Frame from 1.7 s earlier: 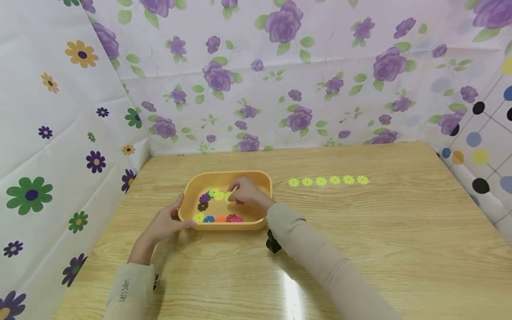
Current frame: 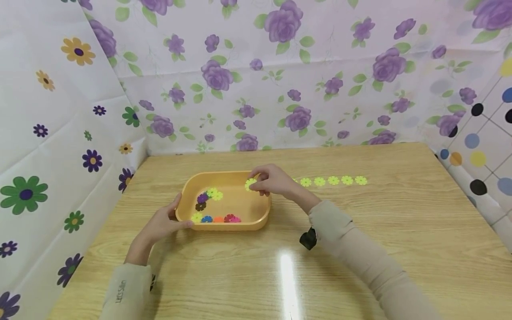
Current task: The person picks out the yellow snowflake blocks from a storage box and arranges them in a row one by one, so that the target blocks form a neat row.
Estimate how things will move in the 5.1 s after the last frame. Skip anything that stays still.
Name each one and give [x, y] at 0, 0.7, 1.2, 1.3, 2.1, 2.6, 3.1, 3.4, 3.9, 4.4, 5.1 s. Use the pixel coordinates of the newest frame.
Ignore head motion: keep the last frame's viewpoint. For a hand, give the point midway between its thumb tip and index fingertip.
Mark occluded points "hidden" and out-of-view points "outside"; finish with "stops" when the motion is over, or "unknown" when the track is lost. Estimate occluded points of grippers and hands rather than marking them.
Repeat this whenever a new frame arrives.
yellow snowflake block: [250, 185] [276, 180] [300, 179] [306, 179] [347, 172] [363, 171] [374, 175] [375, 179] stops
right hand: [246, 184] [271, 178] [294, 177] [299, 177] [340, 168] [357, 168] [368, 171] [369, 176] [371, 174] [360, 166] [321, 169]

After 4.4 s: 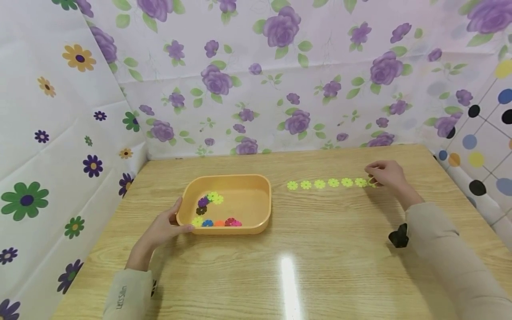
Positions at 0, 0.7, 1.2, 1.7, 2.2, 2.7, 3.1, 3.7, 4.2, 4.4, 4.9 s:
right hand: [359, 168] [320, 171] [287, 178] [255, 186] [229, 198] [210, 209] [198, 213] [196, 216] stops

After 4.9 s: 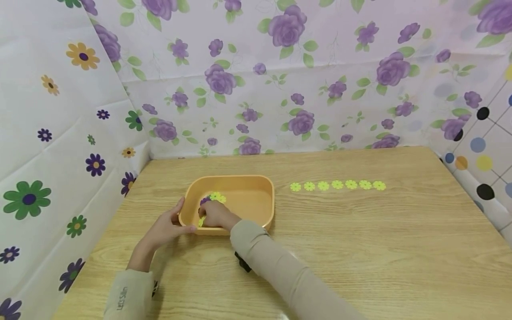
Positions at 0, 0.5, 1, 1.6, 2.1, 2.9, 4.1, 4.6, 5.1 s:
yellow snowflake block: [201, 221] [206, 215] [217, 206] [242, 192] [264, 185] [318, 175] [393, 177] [394, 182] [395, 183]
right hand: [201, 219] [203, 217] [213, 208] [236, 195] [257, 186] [309, 174] [382, 176] [386, 179] [360, 166]

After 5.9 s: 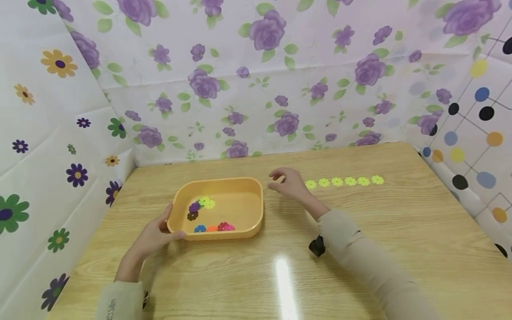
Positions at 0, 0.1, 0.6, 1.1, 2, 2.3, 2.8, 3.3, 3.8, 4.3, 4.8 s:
yellow snowflake block: [204, 201] [204, 201] [204, 201] [204, 201] [204, 201] [206, 207] [204, 211] [204, 211] [206, 209] [207, 205] [217, 196]
right hand: [266, 180] [257, 181] [220, 191] [207, 196] [205, 206] [205, 207] [205, 209] [203, 209] [208, 208] [211, 202] [219, 193]

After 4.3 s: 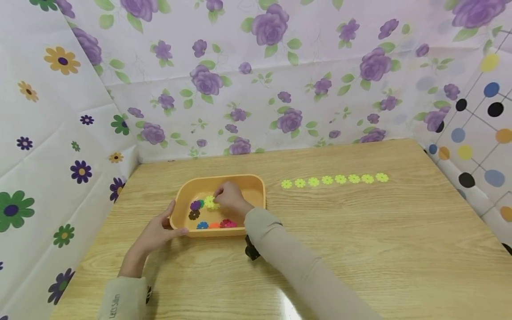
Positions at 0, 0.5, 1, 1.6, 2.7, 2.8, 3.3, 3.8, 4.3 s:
yellow snowflake block: [210, 202] [219, 193] [244, 182] [296, 169] [374, 163] [380, 164] [394, 174] stops
right hand: [213, 199] [221, 191] [246, 180] [295, 165] [372, 160] [377, 160] [389, 172] unknown

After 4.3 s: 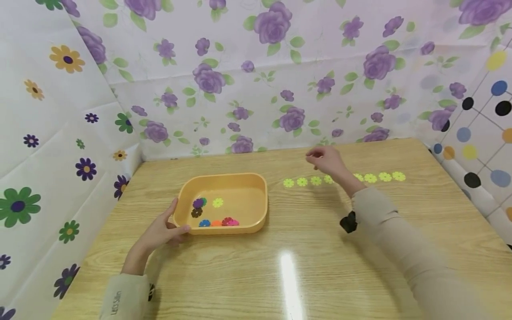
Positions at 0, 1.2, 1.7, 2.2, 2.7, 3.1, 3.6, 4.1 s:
yellow snowflake block: [218, 203] [218, 203] [218, 203] [217, 203] [220, 201] [222, 199] [236, 188] [261, 183]
right hand: [303, 157] [221, 191] [217, 196] [216, 200] [219, 201] [221, 194] [234, 184] [260, 179]

